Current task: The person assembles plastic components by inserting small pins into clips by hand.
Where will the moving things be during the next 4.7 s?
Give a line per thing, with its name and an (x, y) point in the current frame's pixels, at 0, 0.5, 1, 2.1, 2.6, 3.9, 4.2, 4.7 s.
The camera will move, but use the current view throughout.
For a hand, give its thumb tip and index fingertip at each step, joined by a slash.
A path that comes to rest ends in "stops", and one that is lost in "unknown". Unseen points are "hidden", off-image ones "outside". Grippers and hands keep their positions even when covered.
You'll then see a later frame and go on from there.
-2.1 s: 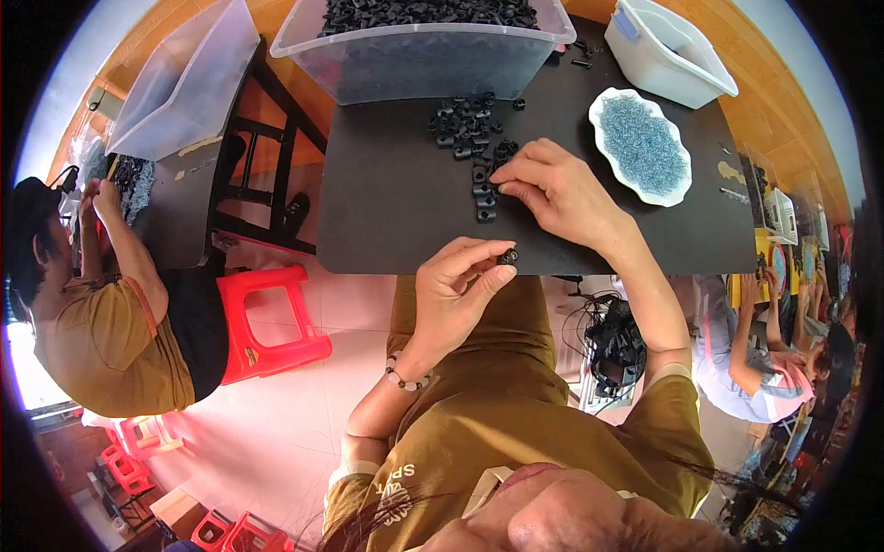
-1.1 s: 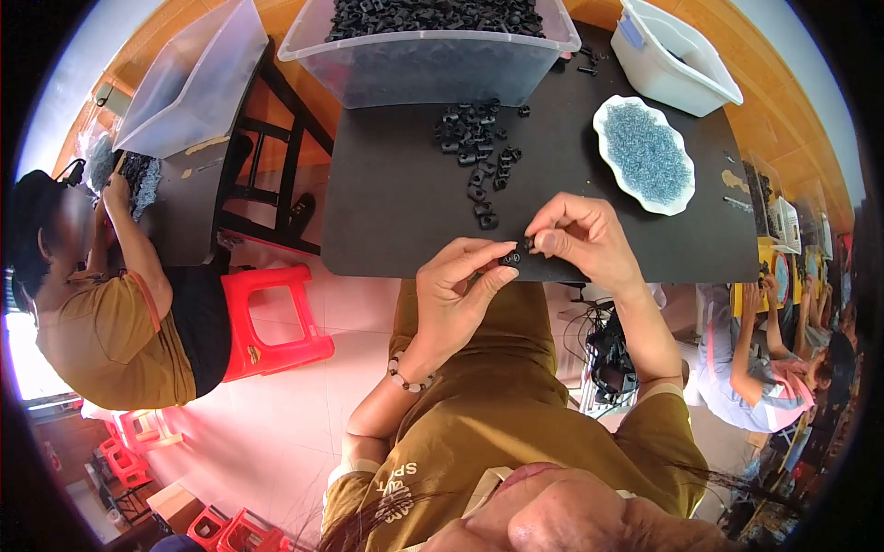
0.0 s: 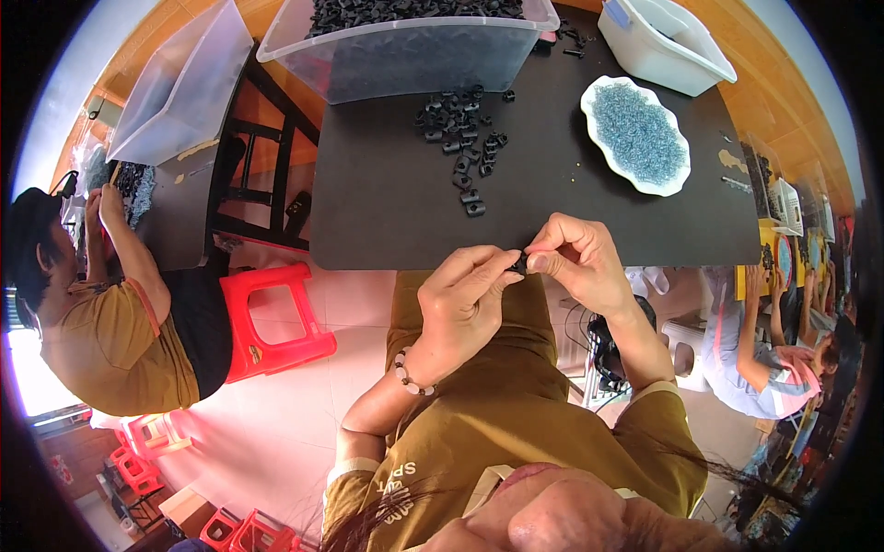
black plastic clip: (517, 264) (512, 254) (533, 252) (528, 243) (678, 10) hidden hidden hidden
black plastic clip: (525, 261) (521, 253) (542, 248) (538, 241) (684, 15) hidden hidden hidden
black plastic clip: hidden hidden hidden hidden hidden (500, 192) (515, 186) (530, 154)
left hand: (510, 271)/(514, 250) (510, 261)/(512, 242) (528, 262)/(534, 238) (521, 251)/(523, 229) (514, 242)/(516, 229) (492, 246)/(496, 243) (509, 203)/(508, 174) (529, 168)/(536, 141)
right hand: (526, 260)/(537, 262) (522, 246)/(532, 249) (561, 224)/(511, 250) (559, 224)/(535, 226) (692, 25)/(682, 19) (509, 198)/(507, 188) (524, 184)/(516, 182) (546, 153)/(529, 158)

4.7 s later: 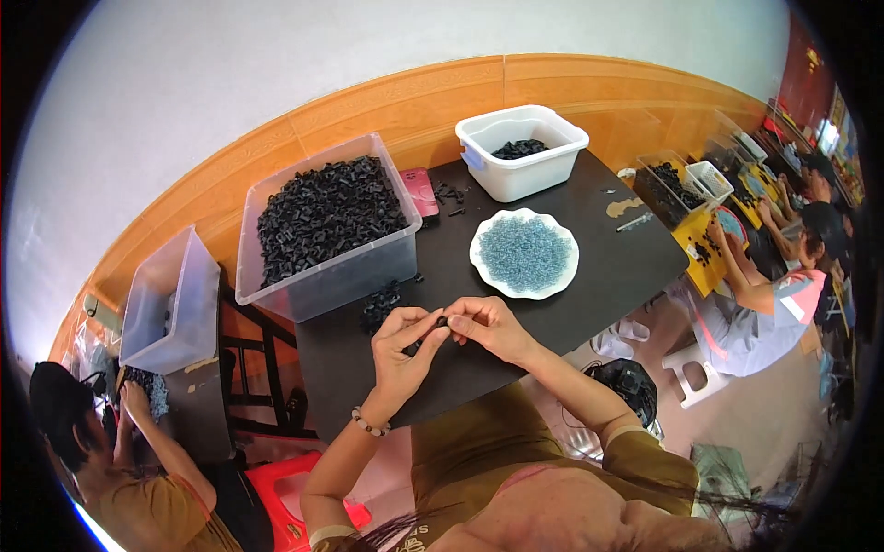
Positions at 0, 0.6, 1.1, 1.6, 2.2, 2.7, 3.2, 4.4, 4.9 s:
black plastic clip: (442, 322) (441, 329) (442, 333) (452, 339) (450, 336) (450, 335) (452, 333) (453, 339) (339, 304)
small translucent blue pin: hidden hidden hidden hidden hidden (533, 247) (492, 298) (448, 335) (337, 300)
pile of black plastic clips: (383, 306) (383, 306) (383, 306) (383, 306) (383, 306) (383, 306) (383, 306) (383, 306) (403, 340)
left hand: (446, 331)/(442, 311) (442, 337)/(442, 317) (442, 342)/(441, 327) (453, 349)/(452, 333) (453, 347)/(450, 331) (453, 345)/(450, 330) (453, 344)/(450, 327) (454, 349)/(452, 336) (341, 314)/(337, 297)
right hand: (452, 317)/(444, 324) (448, 325)/(442, 335) (557, 266)/(555, 258) (532, 299)/(531, 289) (539, 258)/(541, 259) (537, 245)/(543, 244) (495, 289)/(496, 287) (455, 340)/(451, 327) (400, 381)/(359, 324)

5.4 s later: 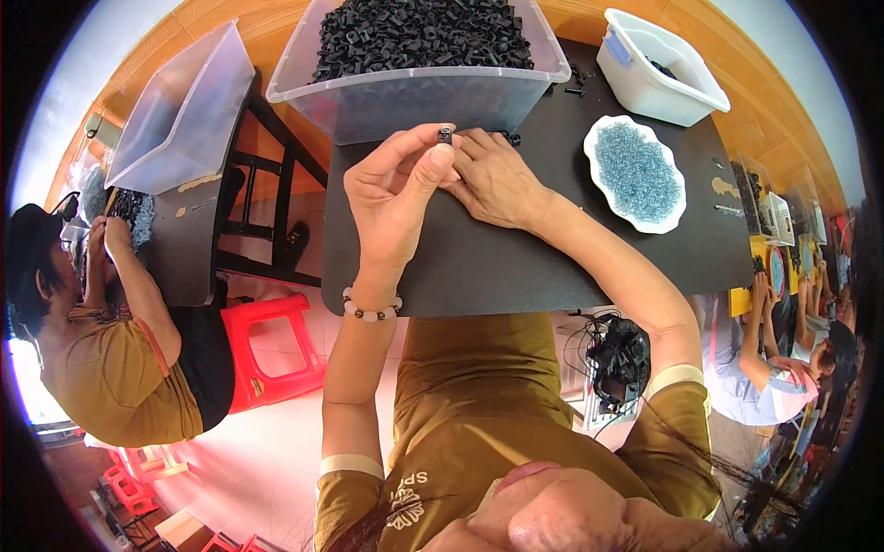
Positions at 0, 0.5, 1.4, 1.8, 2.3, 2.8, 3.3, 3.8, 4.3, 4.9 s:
black plastic clip: (445, 137) (449, 138) (481, 157) (513, 187) (525, 202) (529, 208) (531, 213) (532, 213) (534, 218) (537, 225)
pile of black plastic clips: (486, 181) (500, 158) (522, 165) stops
black plastic clip: hidden hidden hidden hidden hidden hidden hidden (545, 204) (560, 215) (549, 224)
left hand: (440, 150)/(443, 126) (445, 151)/(450, 127) (482, 170)/(480, 150) (511, 200)/(512, 180) (522, 213)/(521, 192) (521, 221)/(524, 199) (527, 228)/(528, 205) (528, 227)/(528, 204) (529, 233)/(532, 210) (532, 240)/(537, 215)
right hand: (445, 181)/(449, 163) (474, 187)/(474, 160) (573, 166)/(572, 155) (565, 188)/(564, 179) (545, 215)/(542, 204) (552, 216)/(549, 203) (553, 213)/(551, 201) (555, 222)/(553, 212) (566, 214)/(560, 211) (554, 224)/(550, 220)

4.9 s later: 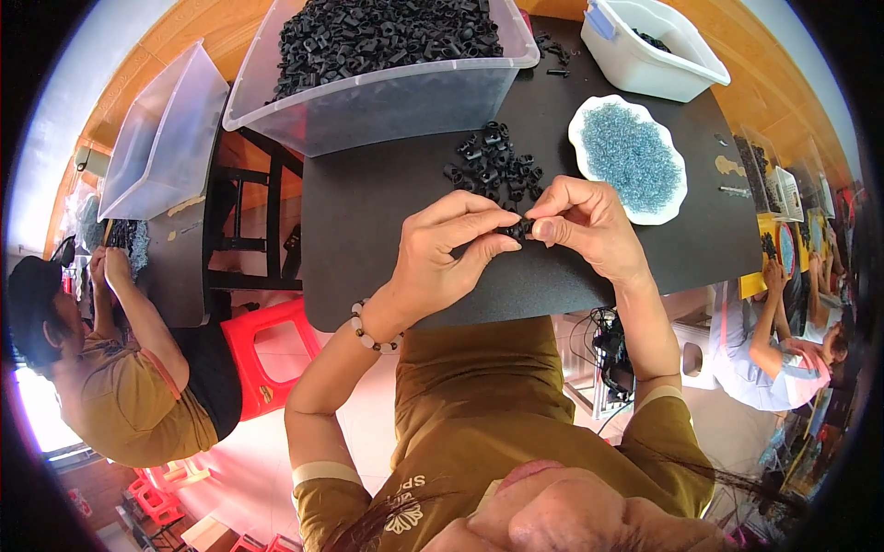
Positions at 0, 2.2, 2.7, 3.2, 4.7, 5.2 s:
black plastic clip: (515, 229) (517, 230) (514, 228) (535, 200) hidden hidden
black plastic clip: (529, 226) (526, 228) (524, 228) (543, 199) hidden hidden
left hand: (511, 245)/(514, 219) (512, 235)/(515, 212) (512, 240)/(515, 216) (505, 220)/(499, 184) (470, 246)/(466, 212) (485, 233)/(479, 221)
right hand: (533, 227)/(530, 221) (536, 208)/(497, 213) (530, 206)/(490, 229) (561, 181)/(521, 193) (502, 225)/(500, 207) (574, 195)/(574, 181)

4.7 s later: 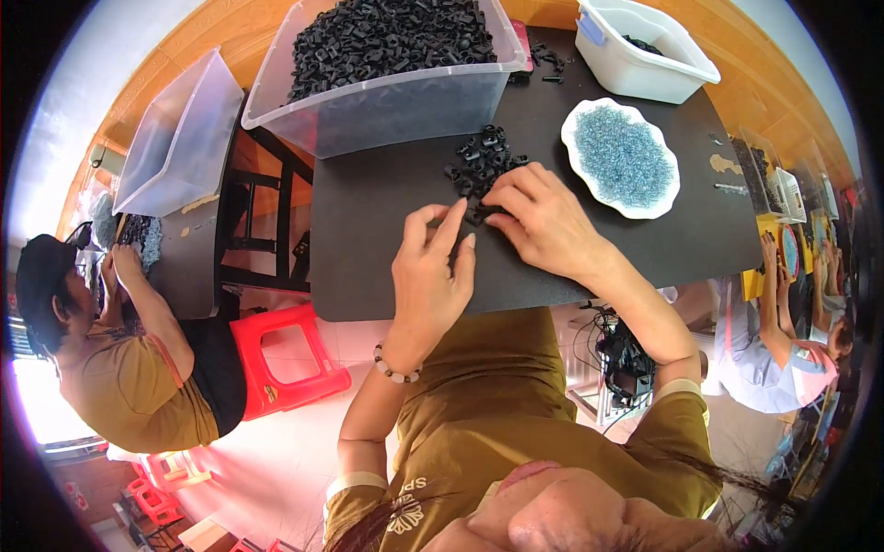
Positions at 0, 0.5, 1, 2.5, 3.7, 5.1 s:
left hand: (469, 240)/(465, 207) (483, 228)/(477, 217) (484, 227)/(482, 219) (484, 236)/(482, 218) unknown
right hand: (499, 221)/(496, 203) (566, 190)/(565, 177) (611, 166)/(608, 156) (631, 170)/(634, 159) (623, 152)/(627, 149) (653, 131)/(649, 126)

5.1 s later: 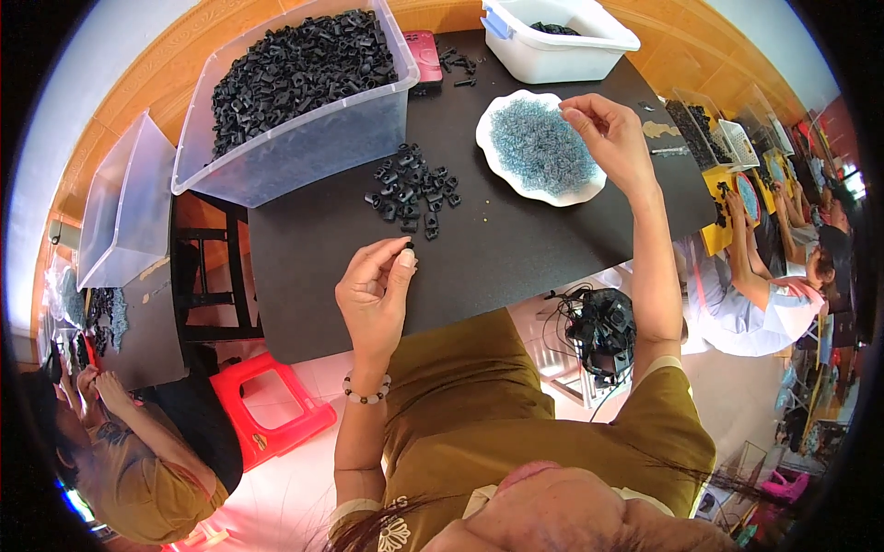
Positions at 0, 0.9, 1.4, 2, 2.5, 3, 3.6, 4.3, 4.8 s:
black plastic clip: (409, 246) (403, 246) (416, 254) (415, 259) (431, 266) (437, 277) (425, 262) stops
small translucent blue pin: hidden (565, 133) (420, 237) (413, 255) (426, 266) (438, 275) hidden hidden hidden
black plastic clip: hidden hidden hidden hidden hidden (447, 202) (447, 202) (455, 205) (440, 259)
left hand: (408, 255)/(407, 240) (402, 254)/(403, 239) (415, 265)/(407, 240) (420, 269)/(404, 237) (438, 276)/(430, 253) (435, 286)/(432, 255) (428, 271)/(427, 248) (430, 272)/(426, 247) (435, 275)/(428, 249)
right hand: (569, 113)/(565, 108) (570, 138)/(569, 137) (433, 230)/(428, 222) (432, 254)/(423, 242) (452, 264)/(450, 253) (449, 278)/(436, 265) (472, 201)/(475, 192) (468, 204)/(462, 192) (451, 254)/(445, 250)

